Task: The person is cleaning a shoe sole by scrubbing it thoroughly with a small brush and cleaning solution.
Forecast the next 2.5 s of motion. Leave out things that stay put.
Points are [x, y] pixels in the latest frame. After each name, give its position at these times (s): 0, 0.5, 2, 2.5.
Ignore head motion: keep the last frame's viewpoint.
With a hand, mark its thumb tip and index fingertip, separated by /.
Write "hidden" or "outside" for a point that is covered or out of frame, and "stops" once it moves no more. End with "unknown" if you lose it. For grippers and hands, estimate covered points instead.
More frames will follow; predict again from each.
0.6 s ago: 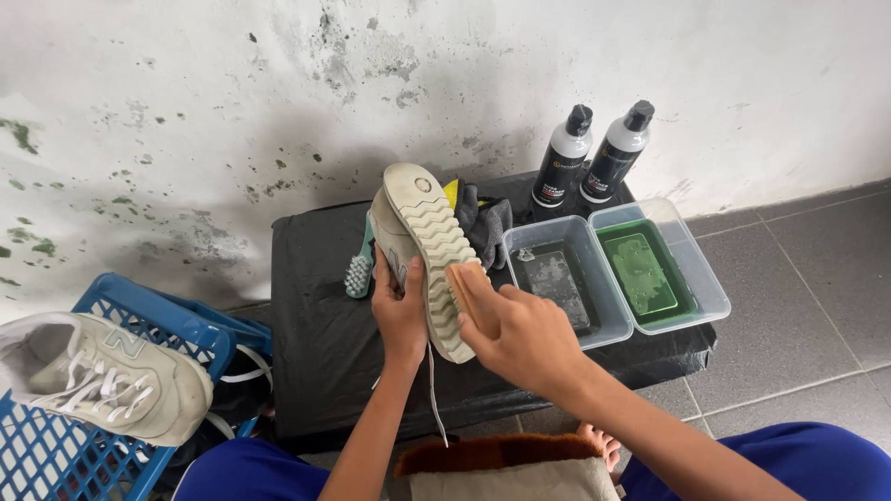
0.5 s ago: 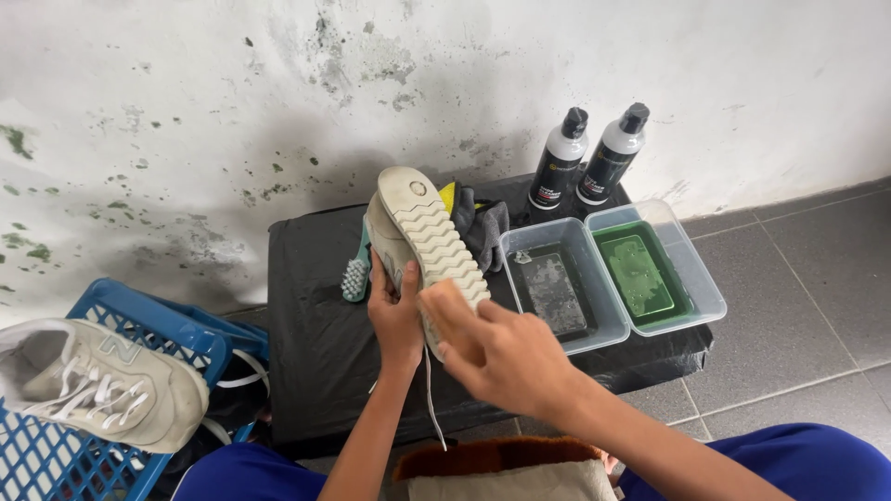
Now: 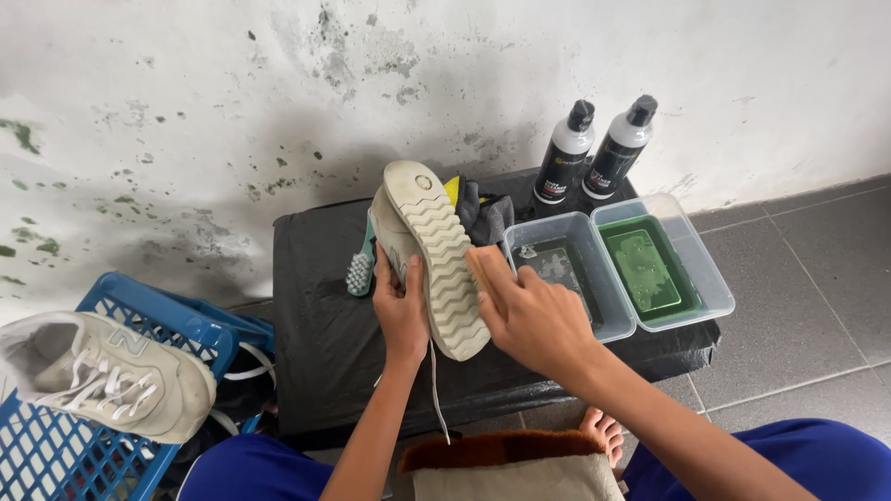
wooden scrub brush: [490, 277] [464, 289] [462, 320] [450, 329]
right hand: [481, 299]/[488, 257] [458, 323]/[454, 274] [456, 356]/[446, 307] [441, 370]/[433, 311]

